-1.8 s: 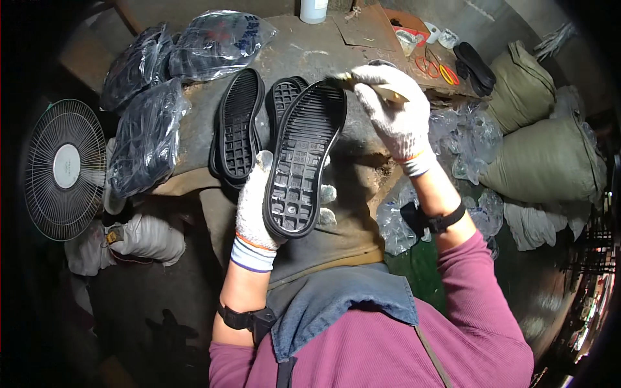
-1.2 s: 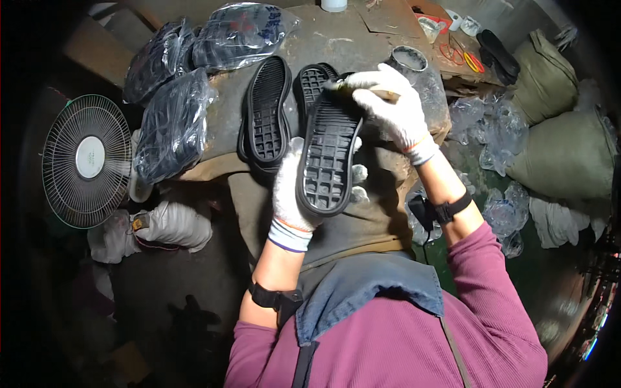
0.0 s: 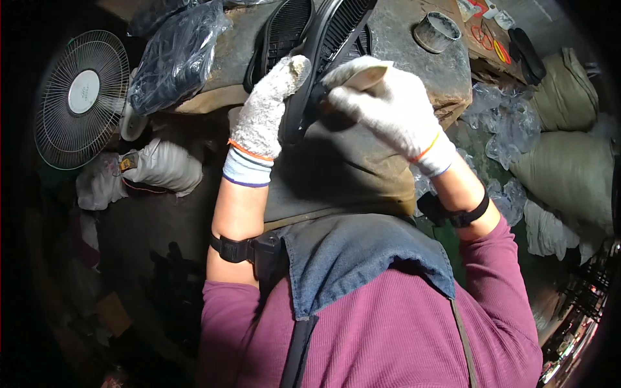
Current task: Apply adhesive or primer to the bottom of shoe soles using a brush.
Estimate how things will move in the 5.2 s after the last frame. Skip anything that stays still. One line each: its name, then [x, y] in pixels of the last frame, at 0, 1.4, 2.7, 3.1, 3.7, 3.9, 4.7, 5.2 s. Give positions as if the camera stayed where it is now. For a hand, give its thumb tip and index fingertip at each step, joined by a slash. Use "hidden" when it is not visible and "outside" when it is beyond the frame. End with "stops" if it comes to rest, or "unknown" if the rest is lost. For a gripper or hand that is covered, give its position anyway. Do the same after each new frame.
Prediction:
wooden-handled glue brush: [347, 85] [309, 124] [379, 70] [455, 35] [446, 30] [450, 35] [424, 3] [370, 28]
black rubber shoe sole: [322, 56] [312, 68] [146, 205] hidden hidden hidden hidden hidden
black rubber shoe sole: [286, 34] [286, 34] [286, 34] [286, 34] [283, 44] [279, 20] [349, 30] [350, 74]
left hand: [301, 82]/[303, 64] [270, 85]/[313, 70] [136, 228]/[152, 191] [130, 228]/[114, 212] [261, 53]/[250, 60] [256, 40]/[248, 40] [301, 40]/[362, 44] [301, 65]/[360, 72]
right hand: [336, 96]/[337, 84] [318, 138]/[306, 124] [409, 78]/[397, 68] [470, 45]/[464, 34] [442, 30]/[443, 31] [447, 35]/[444, 30] [429, 13]/[425, 2] [380, 31]/[368, 20]

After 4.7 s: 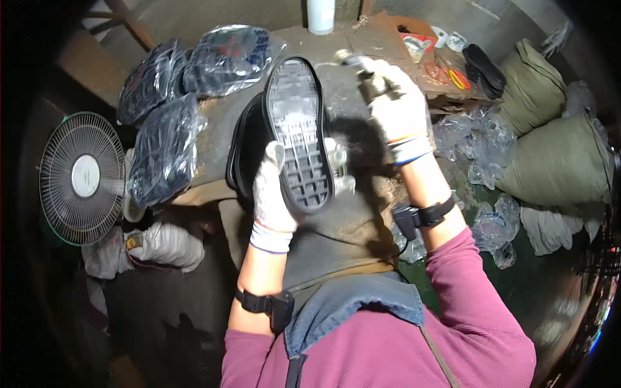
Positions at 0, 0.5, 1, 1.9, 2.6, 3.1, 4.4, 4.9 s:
wooden-handled glue brush: [369, 70] [322, 117] [337, 201] [339, 97] [342, 103] [289, 200] [275, 130] [283, 132]
black rubber shoe sole: [299, 134] [306, 176] [283, 157] [300, 180] [294, 181] [276, 173] [185, 349] hidden
left hand: [264, 144]/[318, 134] [270, 167]/[322, 161] [249, 152]/[285, 143] [261, 171]/[314, 169] [264, 170]/[314, 161] [253, 174]/[290, 159] [186, 336]/[198, 311] [171, 269]/[169, 252]
right hand: [376, 78]/[370, 68] [331, 118]/[319, 109] [334, 206]/[328, 192] [330, 103]/[327, 95] [341, 106]/[340, 96] [294, 209]/[285, 194] [287, 123]/[279, 113] [321, 144]/[312, 125]

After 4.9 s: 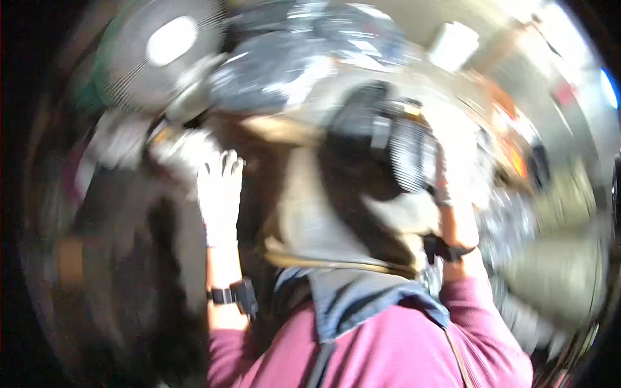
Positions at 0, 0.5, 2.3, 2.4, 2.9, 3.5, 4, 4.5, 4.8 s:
wooden-handled glue brush: [419, 114] [504, 143] [482, 114] [473, 117] [441, 178] [487, 139] [467, 120] [444, 141] [464, 127]
black rubber shoe sole: [409, 147] [419, 145] [447, 141] [438, 150] [431, 134] [440, 146] [432, 162] [419, 163] [427, 163]
left hand: [209, 163]/[218, 146] [417, 137]/[427, 137] [408, 120]/[441, 144] [402, 124]/[433, 151] [391, 114]/[424, 133] [405, 128]/[419, 138] [400, 132]/[429, 160] [391, 139]/[422, 161] [392, 137]/[425, 163]
right hand: [444, 143]/[442, 125] [507, 145]/[508, 139] [485, 124]/[487, 110] [476, 128]/[478, 109] [435, 181]/[437, 168] [484, 140]/[486, 132] [459, 118]/[461, 112] [440, 146]/[441, 136] [461, 132]/[460, 123]

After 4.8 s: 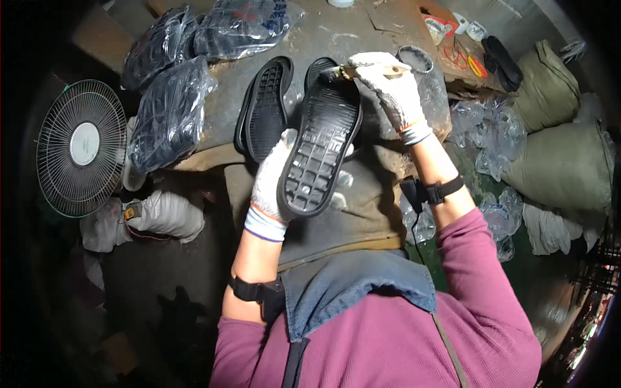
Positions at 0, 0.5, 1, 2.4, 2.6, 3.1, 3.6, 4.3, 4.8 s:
wooden-handled glue brush: [359, 72] [310, 166] [307, 163] [384, 38] [424, 46] [413, 64] [453, 62] [343, 69] [341, 161]
black rubber shoe sole: [323, 144] [303, 125] [272, 104] hidden hidden hidden hidden hidden hidden
black rubber shoe sole: [267, 107] [267, 107] [267, 107] [267, 107] [262, 118] [279, 80] [268, 63] [320, 135] [292, 98]
left hand: [283, 133]/[334, 136] [270, 134]/[311, 121] [236, 125]/[262, 112] [161, 221]/[160, 202] [265, 111]/[282, 98] [230, 83]/[242, 67] [225, 72]/[290, 60] [272, 117]/[334, 122] [258, 98]/[296, 95]
right hand: [359, 78]/[353, 69] [316, 173]/[305, 157] [310, 162]/[303, 147] [400, 43]/[394, 31] [426, 47]/[423, 39] [412, 65]/[408, 61] [458, 63]/[452, 57] [348, 67]/[339, 56] [341, 167]/[334, 150]

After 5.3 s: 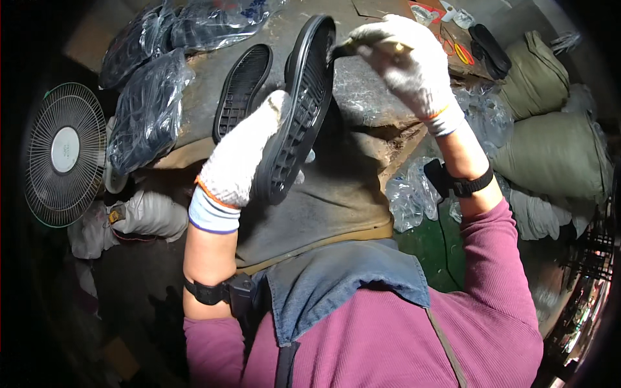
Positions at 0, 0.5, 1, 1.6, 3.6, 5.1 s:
wooden-handled glue brush: [369, 47] [341, 50] [320, 81] [303, 108] [281, 61] [428, 40]
black rubber shoe sole: [301, 109] [313, 132] [300, 131] [287, 124] hidden hidden
black rubber shoe sole: [316, 94] [316, 94] [316, 94] [316, 94] [316, 94] [287, 80]
left hand: [264, 106]/[299, 111] [271, 110]/[327, 120] [266, 121]/[315, 117] [251, 120]/[296, 104] [170, 229]/[157, 217] [262, 116]/[287, 96]
right hand: [363, 52]/[360, 44] [331, 52]/[322, 43] [320, 89]/[317, 75] [305, 118]/[299, 104] [306, 68]/[297, 52] [434, 38]/[427, 33]

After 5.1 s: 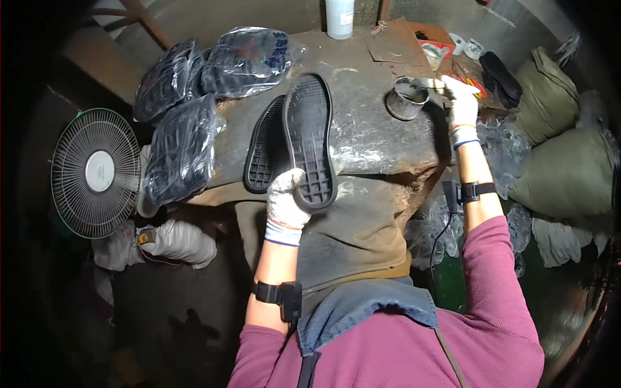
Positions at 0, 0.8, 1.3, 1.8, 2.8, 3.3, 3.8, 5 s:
wooden-handled glue brush: [439, 85] [367, 87] [343, 202] [395, 129] [361, 130] [332, 150] [312, 243] [283, 145]
black rubber shoe sole: [310, 142] [334, 161] [307, 152] [327, 171] [323, 194] [319, 195] [278, 189] hidden
left hand: [288, 175]/[310, 154] [288, 161]/[331, 155] [270, 154]/[304, 147] [289, 179]/[315, 168] [287, 191]/[327, 182] [291, 193]/[330, 183] [259, 187]/[296, 179] outside/[184, 386]
right hand: [444, 84]/[437, 78] [372, 88]/[363, 78] [341, 204]/[336, 189] [392, 128]/[389, 119] [350, 133]/[351, 126] [329, 158]/[324, 149] [327, 245]/[315, 235] [291, 142]/[280, 129]

